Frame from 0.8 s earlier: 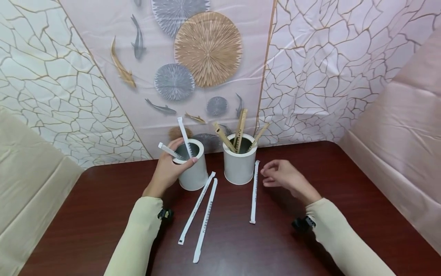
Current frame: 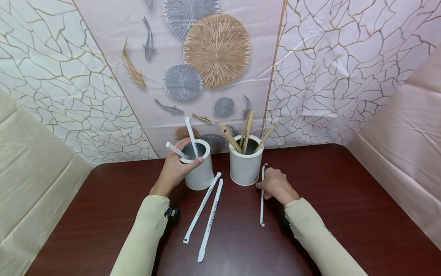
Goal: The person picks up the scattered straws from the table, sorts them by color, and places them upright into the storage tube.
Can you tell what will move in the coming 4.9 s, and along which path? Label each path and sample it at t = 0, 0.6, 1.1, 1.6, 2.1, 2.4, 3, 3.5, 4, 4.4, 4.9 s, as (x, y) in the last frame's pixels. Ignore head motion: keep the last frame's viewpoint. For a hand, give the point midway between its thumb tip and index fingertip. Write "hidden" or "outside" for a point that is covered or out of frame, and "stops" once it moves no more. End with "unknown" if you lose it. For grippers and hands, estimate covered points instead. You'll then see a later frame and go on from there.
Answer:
white paper-wrapped straw: (263, 195) (273, 187) (265, 124) (192, 124) (181, 139) (181, 145) stops
white paper-wrapped straw: (211, 220) (211, 220) (211, 220) (211, 220) (211, 220) (211, 220) (211, 220) (214, 220) (220, 204) (220, 138) (196, 120)
right hand: (265, 186) (273, 178) (265, 123) (195, 122) (191, 140) (209, 146) (220, 206) (219, 207) (224, 194) (223, 137) (200, 122)

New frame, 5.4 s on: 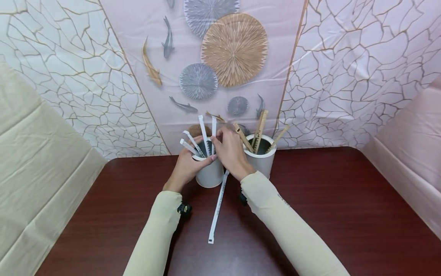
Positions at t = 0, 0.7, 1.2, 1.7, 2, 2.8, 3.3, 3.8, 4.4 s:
white paper-wrapped straw: (218, 207) (218, 207) (219, 206) (223, 206) (225, 202) (225, 120) (206, 132) stops
right hand: (218, 137) (232, 160) (226, 199) (227, 199) (229, 198) (226, 127) (210, 133) (208, 143) (211, 149)

